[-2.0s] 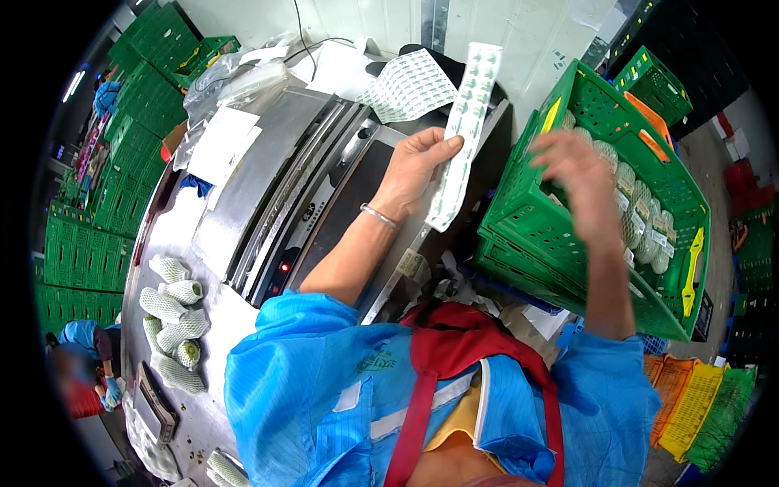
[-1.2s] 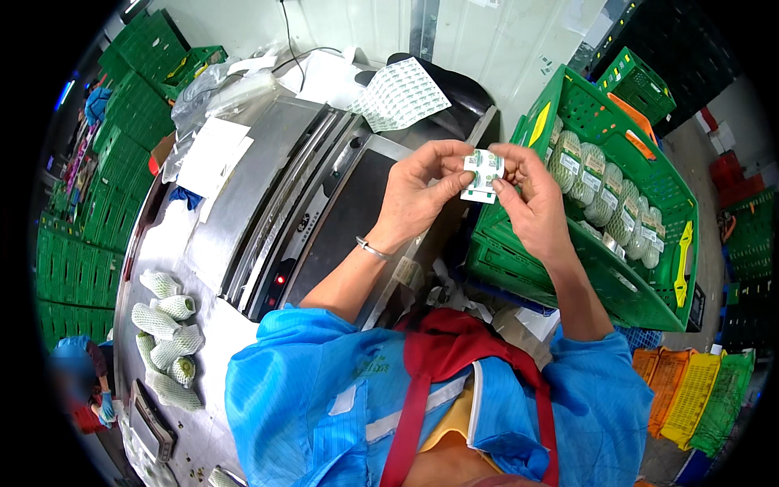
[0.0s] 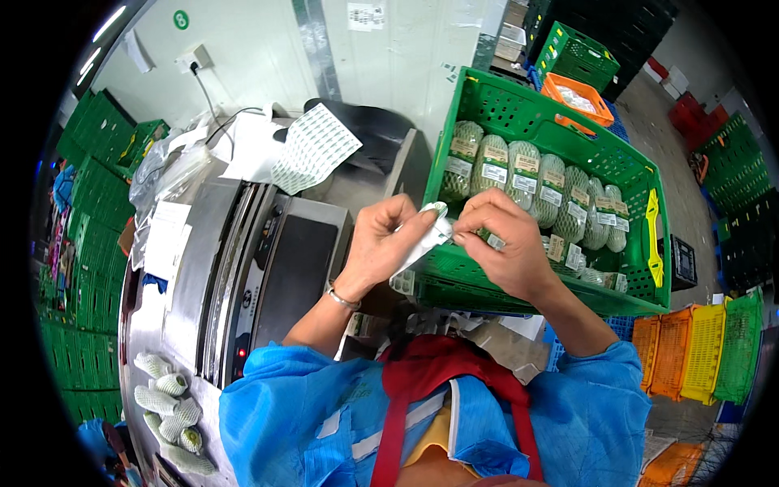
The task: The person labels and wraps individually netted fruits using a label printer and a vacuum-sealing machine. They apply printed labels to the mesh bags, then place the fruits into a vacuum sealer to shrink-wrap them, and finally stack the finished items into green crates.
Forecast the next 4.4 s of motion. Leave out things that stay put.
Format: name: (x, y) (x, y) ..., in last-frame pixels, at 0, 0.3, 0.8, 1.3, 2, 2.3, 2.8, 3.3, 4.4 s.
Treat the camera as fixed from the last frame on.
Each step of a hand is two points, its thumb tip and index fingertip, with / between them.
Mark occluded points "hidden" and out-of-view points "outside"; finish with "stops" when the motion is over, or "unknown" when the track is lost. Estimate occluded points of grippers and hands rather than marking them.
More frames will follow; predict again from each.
white strip of green stickers: (426, 236) (420, 215) (424, 194) (443, 171) (483, 153) (486, 144) (510, 143) (514, 147) (516, 151)
left hand: (431, 217)/(414, 235) (421, 196)/(413, 203) (423, 175)/(416, 183) (447, 156)/(431, 169) (451, 144)/(461, 131) (474, 133)/(486, 122) (492, 133)/(503, 130) (506, 137)/(511, 128) (498, 155)/(519, 141)
right hand: (463, 237)/(466, 231) (495, 138)/(495, 139) (475, 139)/(491, 131) (462, 145)/(463, 148) (506, 122)/(506, 126) (499, 145)/(495, 138) (518, 143)/(517, 131) (524, 145)/(526, 137) (521, 155)/(527, 156)

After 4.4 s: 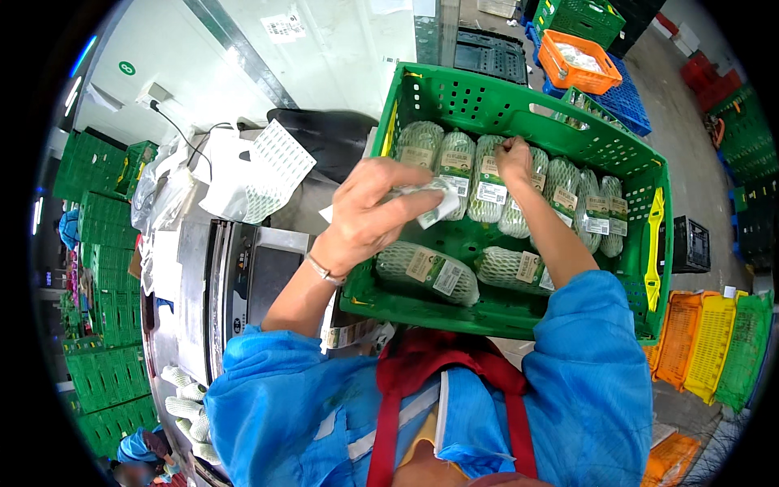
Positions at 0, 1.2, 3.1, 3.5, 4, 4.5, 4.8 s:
white strip of green stickers: (436, 202) (504, 184) (524, 190) (536, 176) (554, 180) (571, 191) (576, 194)
left hand: (416, 206)/(436, 193) (480, 180)/(501, 178) (520, 172)/(529, 163) (525, 164)/(546, 163) (554, 167)/(555, 154) (555, 174)/(567, 176) (558, 178)/(574, 182)
right hand: (498, 147)/(505, 146) (527, 163)/(538, 161) (549, 185)/(551, 181) (560, 174)/(565, 178) (568, 178)/(569, 171) (594, 178)/(593, 179) (597, 170)/(602, 166)

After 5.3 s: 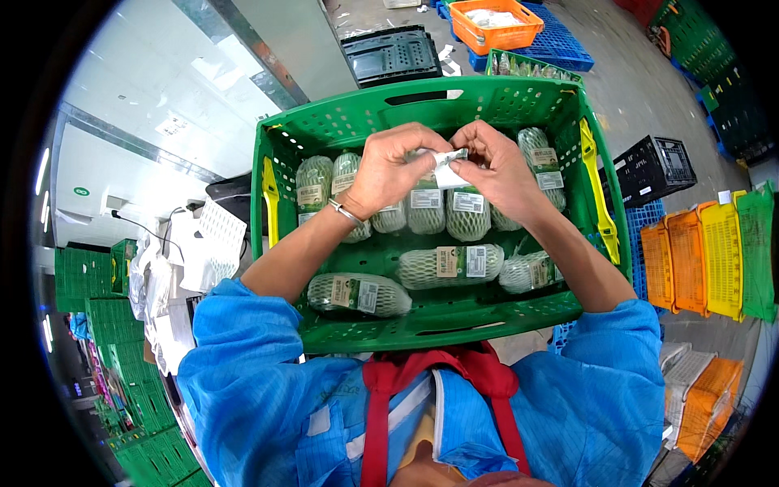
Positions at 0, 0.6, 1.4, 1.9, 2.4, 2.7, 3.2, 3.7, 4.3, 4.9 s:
white strip of green stickers: (449, 168) (456, 168) (354, 224) (283, 298) (295, 306) (297, 292) (331, 314) (381, 286) (355, 296) (264, 371)
left hand: (435, 155)/(440, 149) (435, 154)/(451, 148) (333, 206)/(327, 200) (250, 312)/(247, 310) (264, 307)/(258, 298) (283, 296)/(275, 297) (307, 314)/(305, 311) (352, 285)/(351, 282) (335, 291)/(332, 286) (243, 398)/(238, 393)
right hand: (454, 165)/(456, 148) (545, 137)/(549, 138) (355, 195)/(352, 190) (333, 274)/(334, 265) (280, 305)/(268, 291) (295, 293)/(290, 288) (432, 251)/(430, 249) (387, 280)/(374, 269) (528, 266)/(531, 260) (514, 239)/(520, 223)

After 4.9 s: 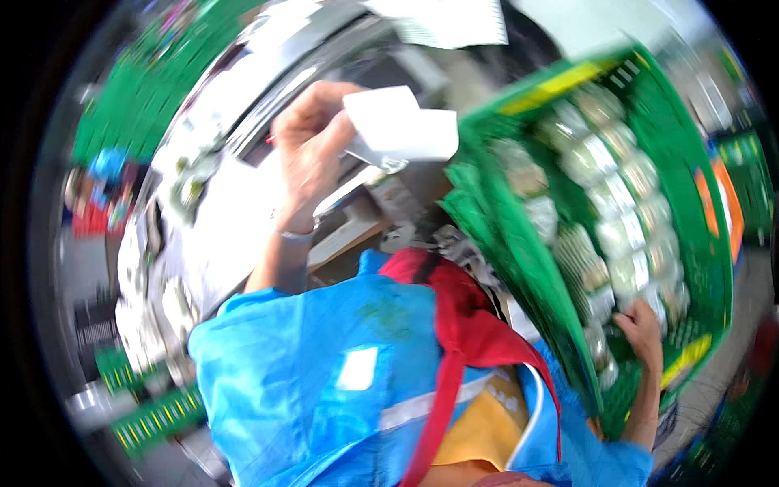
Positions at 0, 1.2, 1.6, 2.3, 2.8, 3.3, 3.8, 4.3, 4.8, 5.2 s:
white strip of green stickers: (399, 127) (454, 89) stops
green gourd in white foam net: hidden (172, 162) (172, 162) (172, 158) (250, 71) (235, 87) (235, 87) (229, 101) (236, 97) (236, 97)
steel film wrapping machine: (329, 79) (329, 79) (329, 79) (329, 79) (329, 79) (313, 119) (269, 130) stops
clear plastic wrap film: hidden hidden hidden hidden hidden (241, 114) (241, 114) (241, 114) (233, 114) (216, 108)
left hand: (359, 114)/(363, 104) (344, 153)/(346, 142) (182, 234)/(177, 235) (188, 199)/(178, 200) (248, 166)/(253, 162) (267, 191)/(268, 190) (198, 170)/(188, 159) (227, 137)/(224, 119) (222, 157)/(224, 155) (205, 148)/(208, 151)
right hand: (618, 322)/(631, 321) (408, 231)/(407, 229) (191, 186)/(203, 178) (175, 153)/(185, 146) (297, 57)/(280, 41) (390, 12)/(404, 38) (288, 70)/(284, 49) (301, 68)/(279, 60) (311, 59)/(310, 63) (296, 54)/(297, 56)

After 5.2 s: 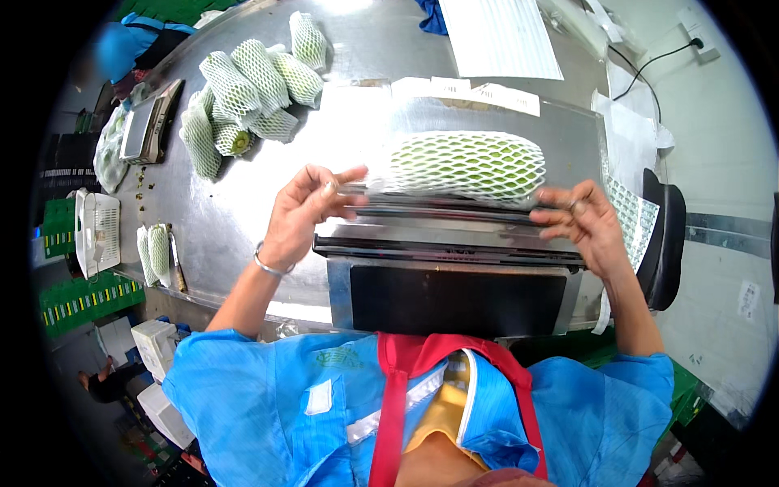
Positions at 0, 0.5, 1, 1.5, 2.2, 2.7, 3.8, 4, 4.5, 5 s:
green gourd in white foam net: (465, 167) (465, 167) (465, 167) (455, 159) (433, 309) (432, 293) (381, 346) (379, 344) (370, 344) (378, 335)
clear plastic wrap film: (448, 209) (446, 240) (431, 341) (450, 166) (434, 298) (437, 305) (375, 368) (369, 366) (353, 362) (367, 346)
left hand: (333, 185)/(333, 190) (311, 215)/(313, 217) (228, 223)/(226, 213) (374, 173)/(407, 126) (351, 314)/(359, 313) (381, 253)/(369, 254) (371, 374)/(411, 327) (375, 368)/(411, 320) (363, 365)/(402, 321) (356, 361)/(399, 319)
right hand: (578, 201)/(574, 202) (603, 228)/(596, 227) (699, 253)/(693, 239) (535, 171)/(518, 120) (518, 322)/(502, 319) (507, 285)/(508, 287) (407, 294)/(410, 291) (435, 347)/(424, 339) (408, 355)/(407, 352) (499, 396)/(502, 396)

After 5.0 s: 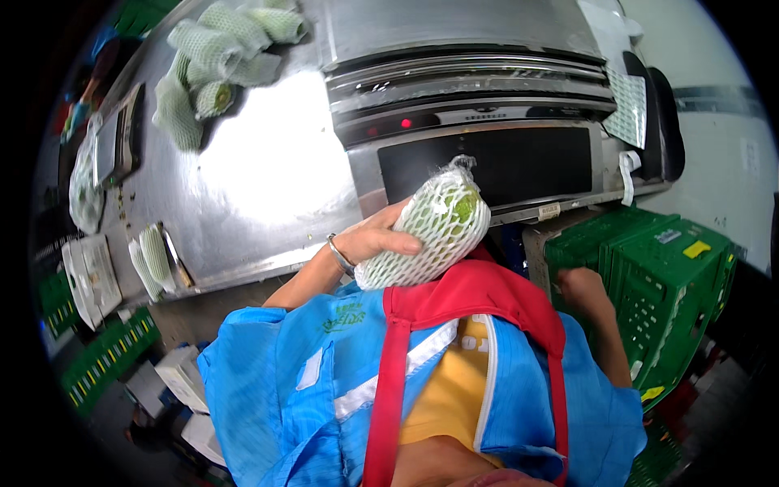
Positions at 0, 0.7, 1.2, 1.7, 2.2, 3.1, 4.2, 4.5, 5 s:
green gourd in white foam net: (428, 229) (585, 299) (679, 315) (661, 295) (652, 271) hidden hidden hidden hidden
green gourd in white foam net: (206, 47) hidden hidden hidden hidden (192, 52) (453, 10) (490, 16) (490, 16)
clear plastic wrap film: (432, 222) (603, 311) (682, 319) (664, 298) (657, 275) hidden hidden hidden hidden
left hand: (421, 250)/(447, 202) (579, 335)/(618, 285) (714, 323)/(722, 285) (686, 293)/(685, 270) (713, 291)/(717, 274) (198, 63)/(202, 64) (396, 35)/(367, 11) (351, 81)/(365, 45) (365, 60)/(371, 59)
right hand: (565, 272)/(568, 272) (597, 332)/(616, 288) (682, 349)/(679, 333) (672, 325)/(666, 302) (657, 296)/(639, 285) (217, 48)/(241, 17) outside/(488, 1) (580, 58)/(560, 43) (606, 52)/(600, 52)

